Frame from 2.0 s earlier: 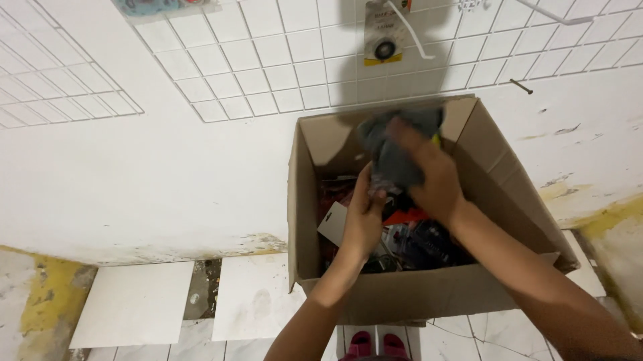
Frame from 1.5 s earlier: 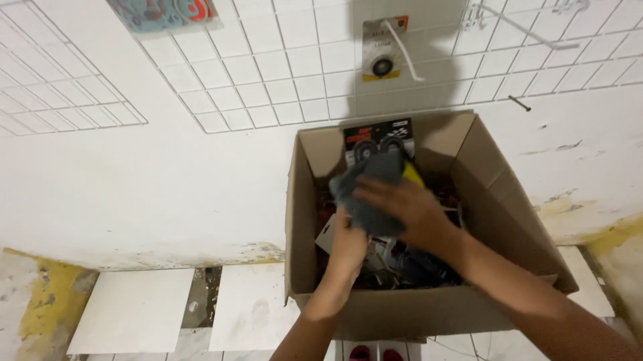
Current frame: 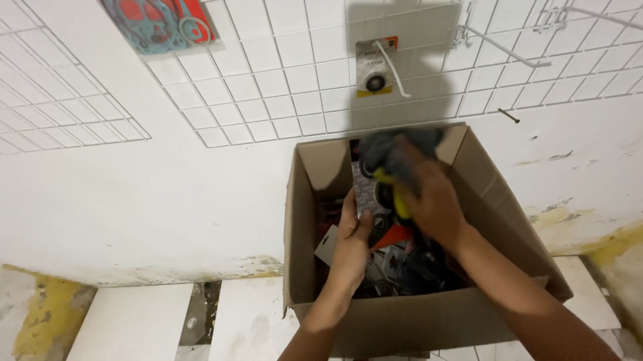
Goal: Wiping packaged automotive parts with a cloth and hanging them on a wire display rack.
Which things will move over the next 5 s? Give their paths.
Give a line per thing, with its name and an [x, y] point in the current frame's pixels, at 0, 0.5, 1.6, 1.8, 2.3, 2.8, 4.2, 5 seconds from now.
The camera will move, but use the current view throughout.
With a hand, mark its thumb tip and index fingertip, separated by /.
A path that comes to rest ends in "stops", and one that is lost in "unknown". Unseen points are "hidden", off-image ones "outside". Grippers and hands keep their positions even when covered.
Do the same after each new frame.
gray and yellow cloth: [398, 165] [403, 165] [393, 170] [438, 141] [382, 176] [392, 168] [373, 203] [369, 202]
carded pack of black ring seals: [384, 191] [385, 195] [385, 199] [389, 199] [380, 193] [375, 193] [353, 175] [350, 172]
left hand: [368, 208]/[355, 185] [375, 211]/[361, 184] [369, 214]/[356, 188] [367, 214]/[357, 189] [363, 212]/[350, 184] [360, 208]/[350, 185] [338, 211]/[330, 191] [338, 203]/[330, 184]
right hand: [392, 188]/[388, 155] [392, 190]/[391, 147] [392, 192]/[393, 174] [445, 144]/[438, 146] [376, 199]/[371, 161] [380, 181]/[382, 155] [384, 229]/[350, 198] [383, 227]/[358, 197]

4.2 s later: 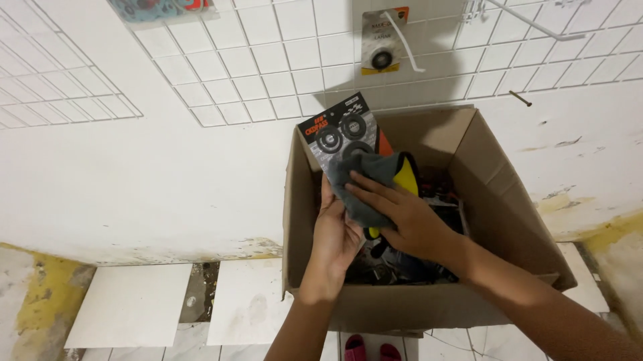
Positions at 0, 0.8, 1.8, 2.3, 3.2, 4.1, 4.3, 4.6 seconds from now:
gray and yellow cloth: [374, 187] [370, 185] [396, 153] [385, 165] [370, 174] [400, 158] [407, 156] [393, 166]
carded pack of black ring seals: [354, 156] [350, 154] [374, 169] [381, 165] [384, 166] [390, 172] [392, 173] [359, 156]
left hand: [337, 194]/[329, 173] [337, 186]/[329, 165] [349, 194]/[337, 177] [357, 200]/[348, 177] [366, 197]/[356, 173] [373, 200]/[363, 168] [373, 200]/[363, 171] [347, 196]/[332, 170]
right hand: [385, 213]/[350, 181] [384, 211]/[358, 180] [402, 181]/[395, 144] [382, 200]/[376, 166] [374, 195]/[367, 155] [395, 182]/[398, 138] [398, 184]/[397, 130] [389, 202]/[379, 149]

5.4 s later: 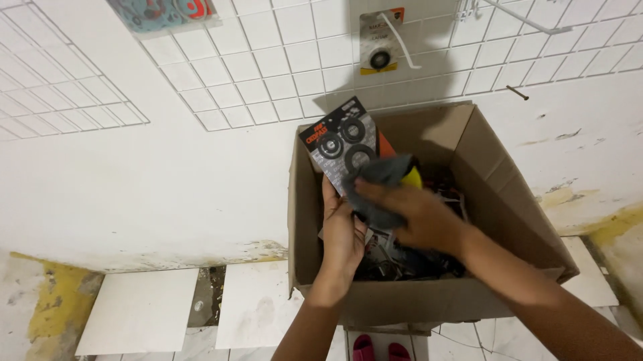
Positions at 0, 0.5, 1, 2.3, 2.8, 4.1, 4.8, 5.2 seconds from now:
gray and yellow cloth: [380, 191] [420, 163] [371, 218] [370, 216] [376, 203] [386, 208] [356, 219] [358, 218]
carded pack of black ring seals: [354, 160] [366, 165] [359, 191] [365, 201] [356, 201] [353, 198] [349, 200] [355, 202]
left hand: [344, 191]/[324, 169] [349, 185]/[335, 167] [310, 182]/[364, 176] [318, 181]/[368, 182] [337, 180]/[358, 187] [353, 201]/[354, 201] [313, 182]/[353, 187] [311, 184]/[361, 189]
right hand: [390, 218]/[364, 185] [419, 180]/[406, 160] [391, 256]/[356, 195] [356, 243]/[354, 207] [371, 222]/[363, 182] [377, 212]/[376, 175] [369, 262]/[345, 207] [354, 257]/[346, 214]

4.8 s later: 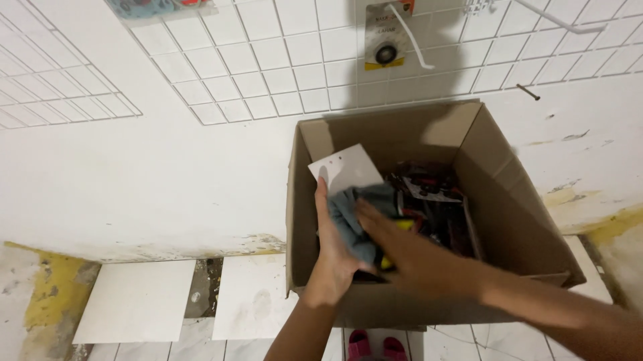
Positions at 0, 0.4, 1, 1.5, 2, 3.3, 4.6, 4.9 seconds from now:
gray and yellow cloth: [364, 221] [365, 220] [403, 174] [406, 171] [392, 179] [412, 206] [451, 167] [437, 170]
carded pack of black ring seals: [356, 201] [361, 202] [387, 207] [388, 216] [394, 190] [392, 167] [429, 192] [420, 192]
left hand: [318, 181]/[360, 186] [315, 182]/[367, 187] [338, 178]/[384, 182] [343, 181]/[389, 184] [361, 152]/[392, 157] [340, 153]/[377, 145] [411, 156]/[417, 159] [391, 151]/[403, 169]
right hand: [376, 265]/[352, 208] [361, 260]/[352, 216] [395, 190]/[397, 180] [391, 202]/[397, 163] [415, 211]/[397, 181] [420, 245]/[406, 202] [441, 195]/[445, 165] [428, 196]/[437, 167]

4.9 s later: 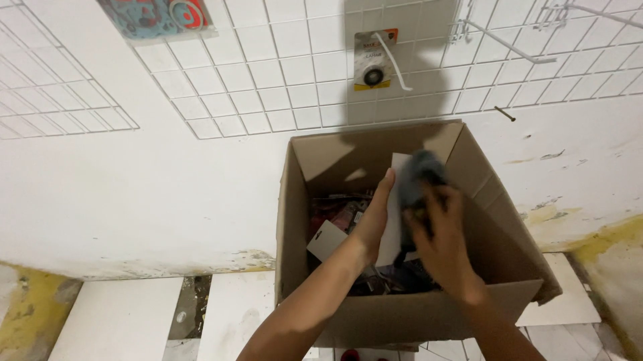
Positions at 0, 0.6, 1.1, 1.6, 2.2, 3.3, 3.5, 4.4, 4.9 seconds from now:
gray and yellow cloth: [422, 189] [437, 190] [424, 166] [401, 163] [389, 212] [410, 221] [423, 156] [401, 161] [380, 178]
carded pack of black ring seals: [406, 209] [410, 215] [408, 215] [402, 207] [391, 198] [389, 198] [402, 206] [394, 200] [389, 193]
left hand: [379, 168]/[391, 187] [394, 159]/[392, 188] [387, 167]/[406, 191] [360, 168]/[395, 188] [348, 160]/[390, 183] [354, 162]/[388, 173] [370, 158]/[402, 185] [351, 161]/[395, 180] [350, 160]/[393, 173]
right hand: [414, 212]/[422, 185] [420, 207]/[430, 186] [422, 217]/[409, 176] [407, 213]/[385, 172] [411, 250]/[376, 217] [435, 252]/[399, 215] [416, 200]/[416, 155] [395, 179]/[393, 150] [378, 197]/[369, 171]

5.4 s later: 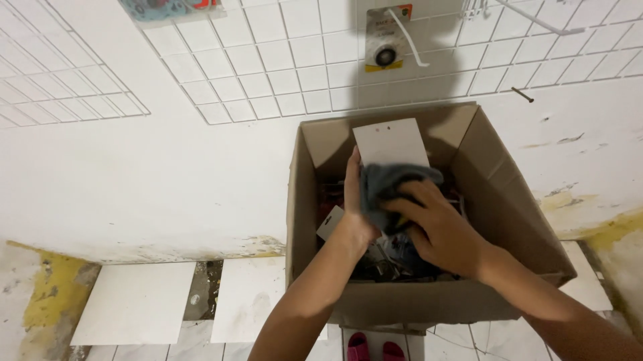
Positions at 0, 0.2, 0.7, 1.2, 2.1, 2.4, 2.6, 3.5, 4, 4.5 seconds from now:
gray and yellow cloth: [394, 195] [407, 142] [411, 156] [414, 135] [403, 162] [401, 165] [438, 125] [427, 133] [392, 181] [393, 183]
carded pack of black ring seals: [394, 174] [407, 180] [402, 176] [406, 175] [393, 166] [405, 177] [409, 182] [404, 178] [371, 160] [378, 158]
left hand: [349, 146]/[393, 157] [362, 147]/[401, 156] [361, 138]/[408, 155] [360, 131]/[412, 151] [346, 133]/[394, 151] [367, 130]/[391, 160] [377, 128]/[398, 160] [363, 135]/[406, 153] [314, 152]/[360, 143] [323, 150]/[380, 141]
right hand: [413, 220]/[382, 200] [420, 181]/[396, 153] [425, 188]/[404, 164] [418, 166]/[406, 140] [408, 194]/[401, 163] [400, 195]/[390, 159] [425, 156]/[427, 126] [420, 171]/[418, 135] [395, 216]/[387, 181] [397, 218]/[389, 180]

